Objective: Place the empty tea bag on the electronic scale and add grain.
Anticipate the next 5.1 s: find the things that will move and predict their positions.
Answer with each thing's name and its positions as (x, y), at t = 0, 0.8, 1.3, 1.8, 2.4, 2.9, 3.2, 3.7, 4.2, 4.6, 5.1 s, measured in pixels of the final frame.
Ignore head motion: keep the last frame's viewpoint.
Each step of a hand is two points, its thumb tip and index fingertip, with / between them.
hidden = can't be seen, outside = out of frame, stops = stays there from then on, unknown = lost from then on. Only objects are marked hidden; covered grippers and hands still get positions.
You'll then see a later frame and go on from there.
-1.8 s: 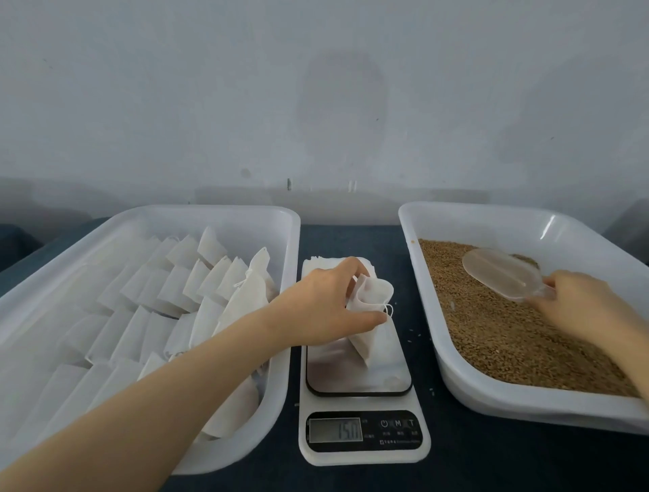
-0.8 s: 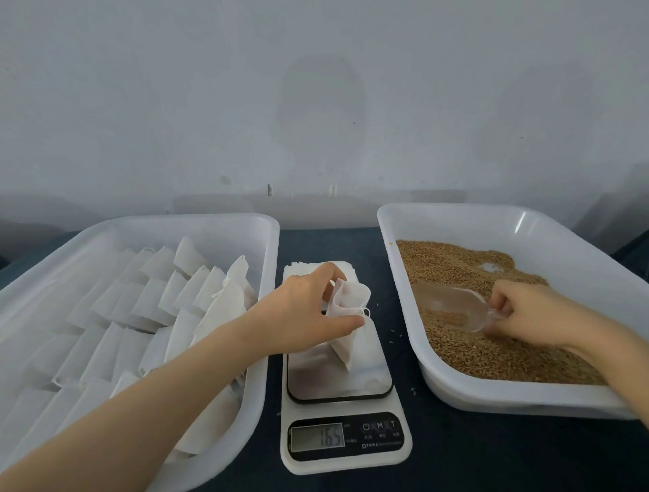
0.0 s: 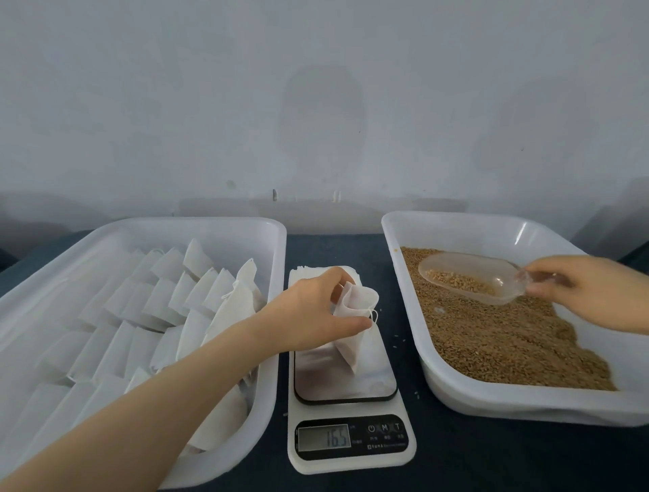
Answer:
clear plastic scoop: (489, 281) (420, 271) (403, 263) (411, 264) (466, 311) (484, 318) stops
white drawstring tea bag: (354, 328) (352, 332) (353, 330) (350, 329) (351, 313) (347, 311) (346, 326) stops
left hand: (371, 314)/(354, 292) (377, 315)/(357, 289) (380, 317)/(356, 287) (352, 291)/(352, 295) (343, 275)/(338, 286) (332, 280)/(333, 286) (331, 298)/(345, 303) (334, 308)/(338, 316) stops
right hand: (520, 289)/(508, 282) (437, 250)/(424, 242) (409, 230)/(404, 228) (445, 249)/(437, 240) (471, 306)/(481, 306) (356, 299)/(368, 304) (355, 308)/(365, 313) (357, 307)/(359, 308) stops

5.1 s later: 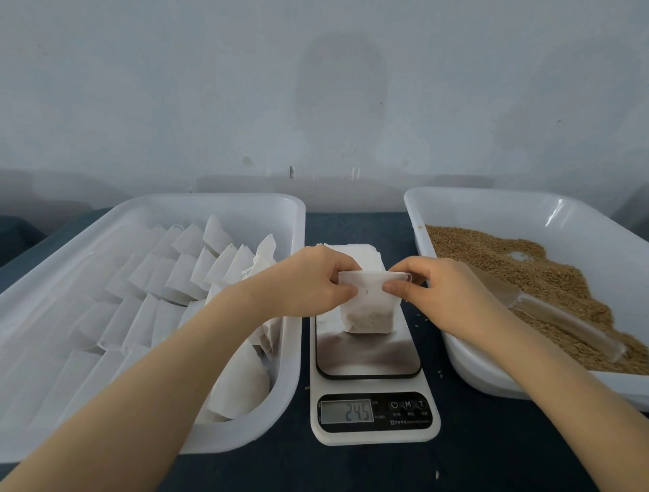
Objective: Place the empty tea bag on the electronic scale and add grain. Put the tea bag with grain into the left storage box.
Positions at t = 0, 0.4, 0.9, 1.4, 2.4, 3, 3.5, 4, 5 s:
white drawstring tea bag: (369, 302) (369, 302) (368, 302) (366, 307) (243, 198) (237, 214) (232, 229) stops
white drawstring tea bag: hidden hidden hidden hidden hidden hidden hidden (352, 256) (353, 223)
left hand: (354, 283)/(363, 289) (354, 284)/(362, 290) (353, 284)/(357, 291) (382, 297)/(378, 279) (227, 196)/(230, 208) (265, 196)/(260, 191) (342, 273)/(337, 269) (337, 267)/(331, 266) (341, 227)/(353, 222)
right hand: (382, 282)/(383, 282) (382, 282)/(383, 282) (382, 282)/(383, 284) (376, 286)/(371, 290) (414, 241)/(402, 247) (411, 242)/(399, 247) (414, 243)/(401, 248) (413, 246)/(399, 249) (415, 231)/(401, 223)

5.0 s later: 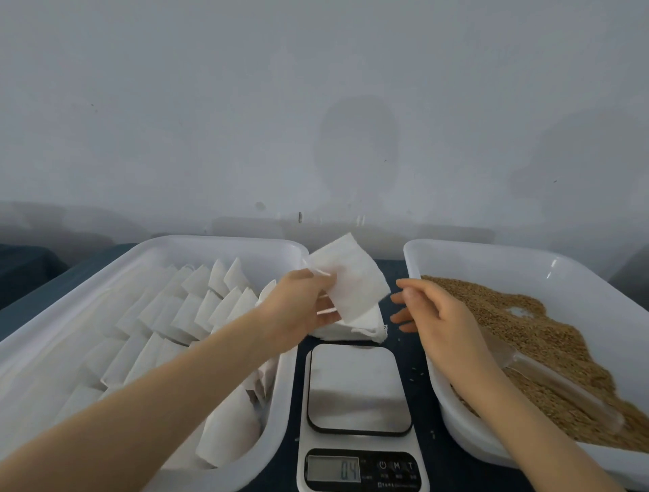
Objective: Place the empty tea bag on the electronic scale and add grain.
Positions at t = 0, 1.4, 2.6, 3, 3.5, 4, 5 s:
clear plastic scoop: (509, 356) (509, 356) (509, 356) (509, 356) (509, 356) (509, 356) (497, 336)
white drawstring tea bag: (350, 276) (367, 311) (380, 315) (381, 298) (373, 306) (363, 329) (364, 345)
left hand: (338, 279)/(350, 275) (376, 315)/(375, 324) (389, 327)/(387, 328) (348, 289)/(335, 266) (383, 327)/(356, 249) (383, 353)/(375, 309) (381, 352)/(374, 318)
right hand: (406, 287)/(394, 278) (376, 310)/(370, 316) (390, 307)/(387, 327) (402, 300)/(390, 297) (394, 309)/(388, 320) (373, 328)/(370, 329) (513, 347)/(535, 356)

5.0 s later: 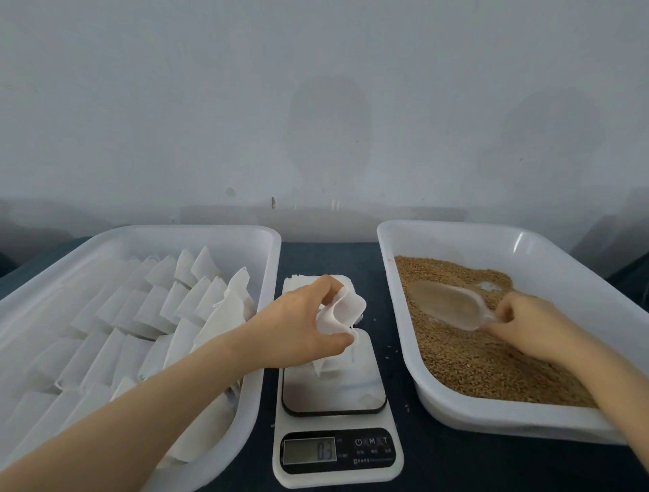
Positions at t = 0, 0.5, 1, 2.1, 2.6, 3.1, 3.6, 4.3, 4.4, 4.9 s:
clear plastic scoop: (467, 309) (515, 311) (466, 316) (469, 307) (488, 288) (420, 303) (393, 291) (371, 285) (378, 283) (481, 294)
white drawstring tea bag: (337, 327) (337, 329) (338, 332) (336, 334) (337, 328) (339, 331) (340, 336) (341, 343) stops
left hand: (354, 333)/(346, 299) (354, 336)/(347, 304) (354, 340)/(347, 308) (354, 340)/(346, 308) (357, 334)/(348, 298) (364, 337)/(355, 300) (369, 339)/(351, 301) (362, 335)/(344, 301) stops
right hand: (482, 319)/(502, 326) (511, 326)/(524, 334) (462, 323)/(472, 337) (464, 329)/(479, 337) (526, 308)/(515, 290) (454, 311)/(446, 297) (424, 289)/(416, 265) (398, 267)/(395, 247) (406, 265)/(405, 244) (508, 309)/(519, 290)

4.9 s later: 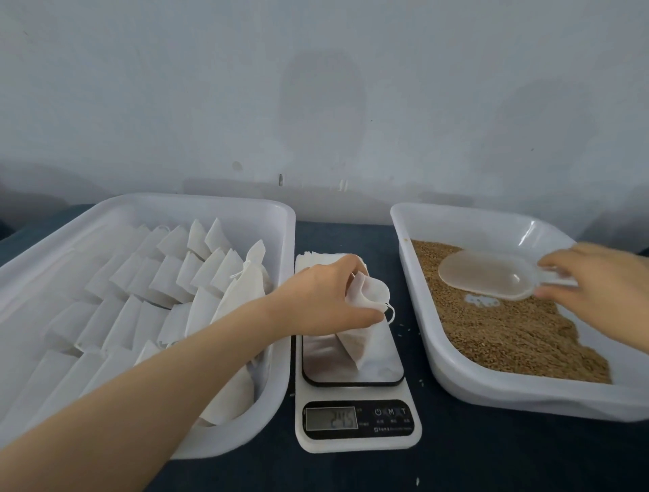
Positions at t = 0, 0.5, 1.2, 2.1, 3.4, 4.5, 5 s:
clear plastic scoop: (504, 276) (519, 313) (518, 318) (518, 291) (465, 221) (505, 307) (505, 307)
white drawstring tea bag: (363, 317) (363, 319) (362, 318) (363, 319) (360, 315) (359, 319) (370, 298)
left hand: (385, 311)/(368, 281) (384, 311)/(366, 284) (383, 311)/(366, 284) (385, 311)/(368, 284) (385, 299)/(364, 275) (383, 284)/(372, 276) (353, 272)/(345, 279)
right hand: (530, 291)/(537, 274) (558, 340)/(550, 311) (544, 328)/(538, 308) (556, 297)/(541, 268) (500, 226)/(507, 204) (356, 314)/(362, 314) (387, 281)/(379, 265)

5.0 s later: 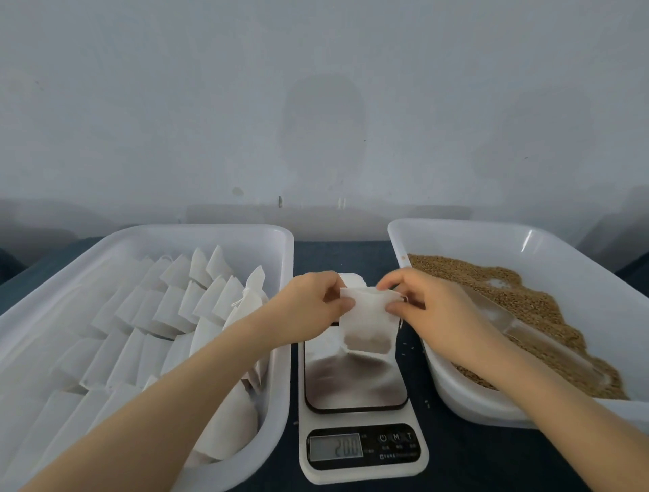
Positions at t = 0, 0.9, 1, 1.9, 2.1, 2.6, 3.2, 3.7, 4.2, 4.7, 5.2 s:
clear plastic scoop: (505, 321) (505, 321) (505, 321) (505, 321) (505, 321) (488, 314) (494, 328) (525, 322) (505, 300) (444, 275) (432, 281)
white drawstring tea bag: (369, 321) (356, 322) stops
left hand: (351, 295)/(344, 302) (338, 304)/(338, 304) (339, 304)/(339, 305) (342, 310)/(334, 307) (342, 311)/(335, 308) (342, 312)/(335, 308) (343, 308)/(333, 308) (347, 311)/(332, 309) (349, 312)/(339, 313) stops
right hand: (385, 302)/(376, 287) (381, 302)/(371, 288) (382, 301)/(372, 287) (372, 306)/(365, 289) (446, 276)/(438, 262) (506, 327)/(535, 339) (515, 341)/(510, 332) (547, 336)/(546, 329) (535, 319)/(532, 302) (467, 268)/(454, 249) (457, 272)/(446, 256)

